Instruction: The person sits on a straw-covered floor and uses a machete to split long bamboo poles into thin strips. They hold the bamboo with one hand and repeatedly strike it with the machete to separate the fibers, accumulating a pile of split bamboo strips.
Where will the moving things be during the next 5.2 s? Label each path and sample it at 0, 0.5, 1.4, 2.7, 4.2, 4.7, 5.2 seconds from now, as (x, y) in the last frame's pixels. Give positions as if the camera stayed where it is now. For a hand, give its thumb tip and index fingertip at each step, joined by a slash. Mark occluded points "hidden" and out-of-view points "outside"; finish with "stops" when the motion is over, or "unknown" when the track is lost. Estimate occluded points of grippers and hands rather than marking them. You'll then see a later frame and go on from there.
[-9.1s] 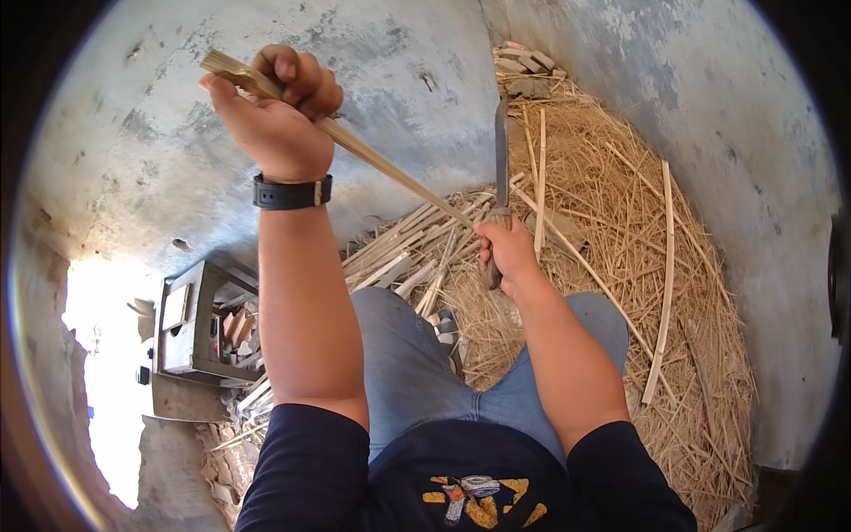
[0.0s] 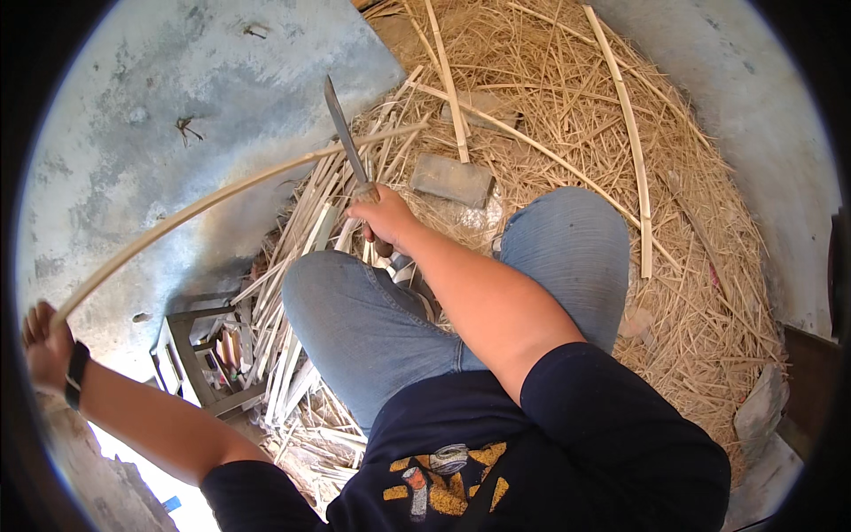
machete with wooden handle: (355, 160) (359, 101) (393, 33) (312, 74) (276, 214) (272, 220) (280, 180)
long bamboo strip: hidden (271, 212) (354, 100) (253, 197) (264, 192) (258, 196) (259, 214)
right hand: (353, 212)/(358, 202) (337, 159)/(343, 148) (372, 90)/(380, 73) (395, 120)/(397, 103) (369, 178)/(364, 160) (364, 185)/(361, 162) (383, 163)/(380, 136)

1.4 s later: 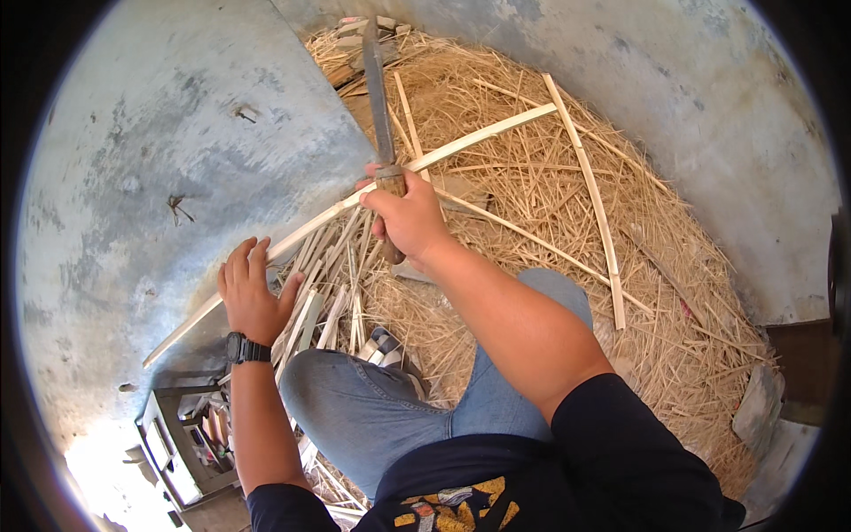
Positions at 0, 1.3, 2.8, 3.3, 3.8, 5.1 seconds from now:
machete with wooden handle: (383, 136) (309, 174) (282, 312) (277, 316) (282, 278) (277, 280)
long bamboo strip: (348, 202) (251, 288) (263, 285) (257, 289) (258, 306) (262, 296)
left hand: (293, 272)/(265, 246) (232, 408)/(229, 427) (245, 414)/(244, 437) (248, 423)/(251, 444) (243, 429)/(241, 450) (249, 417)/(246, 441)
right hand: (367, 195)/(370, 174) (387, 222)/(387, 205) (368, 279)/(362, 262) (362, 285)/(358, 263) (379, 265)/(374, 238) (369, 281)/(359, 258)

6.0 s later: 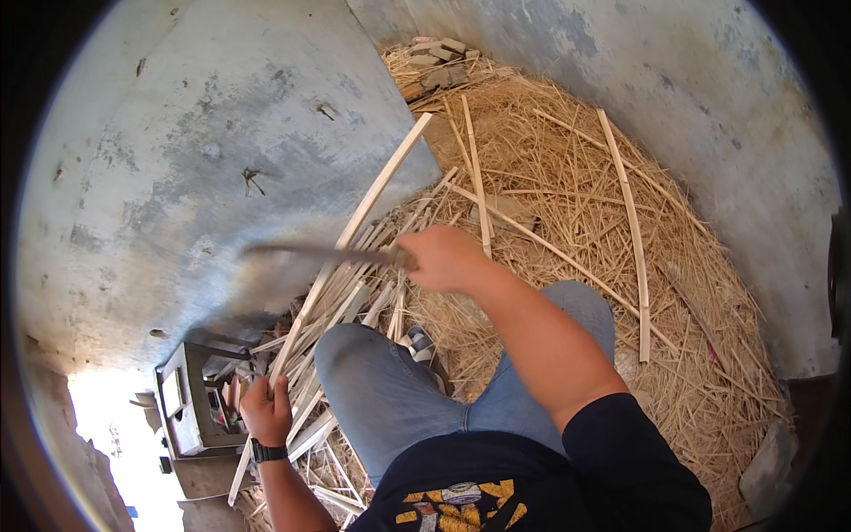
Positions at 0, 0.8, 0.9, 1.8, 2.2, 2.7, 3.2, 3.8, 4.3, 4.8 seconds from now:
machete with wooden handle: (338, 254) (358, 218) (374, 174) (335, 276) (340, 227) (335, 255) (347, 234) (342, 244) (348, 226) (338, 265)
long bamboo strip: (316, 286) (324, 277) (320, 279) (334, 270) (324, 267) (327, 270) (328, 275) (336, 273) (336, 274) (324, 271)
right hand: (412, 266)/(412, 248) (431, 244)/(429, 227) (437, 228)/(438, 209) (416, 275)/(411, 252) (418, 257)/(418, 234) (424, 260)/(413, 240) (427, 253)/(423, 238) (425, 259)/(422, 244) (419, 255)/(422, 239) (415, 272)/(414, 252)

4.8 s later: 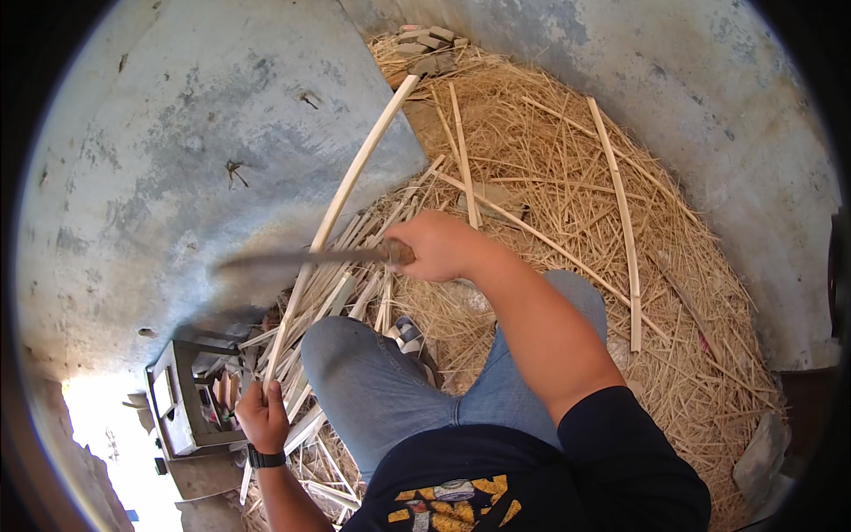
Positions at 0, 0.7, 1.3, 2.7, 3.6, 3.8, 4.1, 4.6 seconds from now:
machete with wooden handle: (322, 257) (380, 137) (344, 211) (333, 215) (318, 216) (317, 261) (321, 251) (331, 223)
long bamboo strip: (308, 263) (314, 269) (329, 263) (327, 258) (317, 252) (333, 260) (330, 272) (320, 281)
left hand: (275, 381)/(267, 405) (272, 380)/(263, 399) (283, 353)/(274, 358) (283, 346)/(283, 344) (284, 338)/(288, 345) (288, 339)/(289, 345) (287, 343)/(288, 349) (279, 352)/(276, 350)
right hand: (401, 262)/(400, 242) (425, 213)/(426, 196) (413, 246)/(413, 223) (413, 243)/(410, 220) (399, 255)/(397, 244) (401, 260)/(398, 249) (406, 252)/(404, 239) (408, 252)/(408, 239)

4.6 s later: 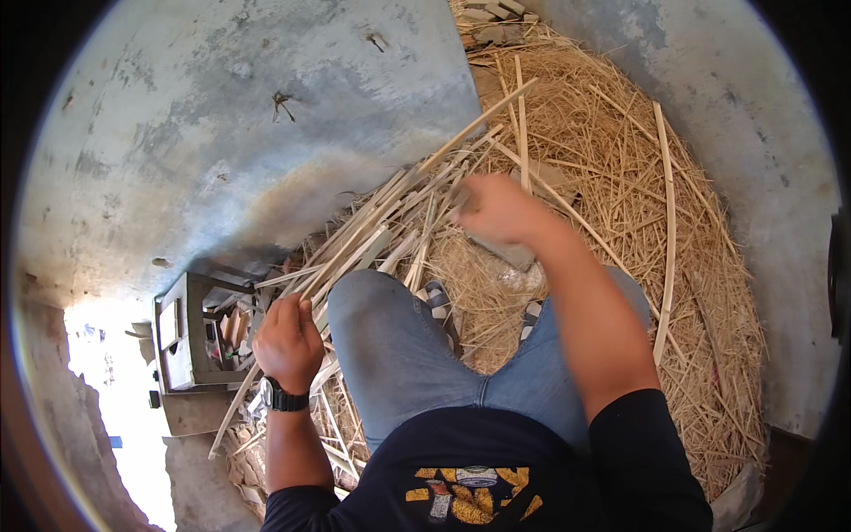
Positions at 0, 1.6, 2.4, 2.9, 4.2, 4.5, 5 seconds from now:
machete with wooden handle: (386, 170) (376, 176) (381, 144) (354, 241) (364, 225) (399, 140) (404, 134)
long bamboo strip: (363, 230) (377, 218) (369, 217) (382, 226) (378, 207) (376, 201) (372, 194)
left hand: (304, 302)/(301, 298) (335, 306)/(308, 324) (341, 316)/(313, 331) (343, 320)/(315, 335) (340, 320)/(312, 333) (331, 326)/(303, 337) (326, 322)/(300, 334)
right hand: (465, 216)/(465, 202) (444, 229)/(451, 215) (459, 209)/(455, 195) (443, 234)/(444, 214) (451, 235)/(453, 215) (466, 198)/(472, 184) (467, 198)/(472, 182)

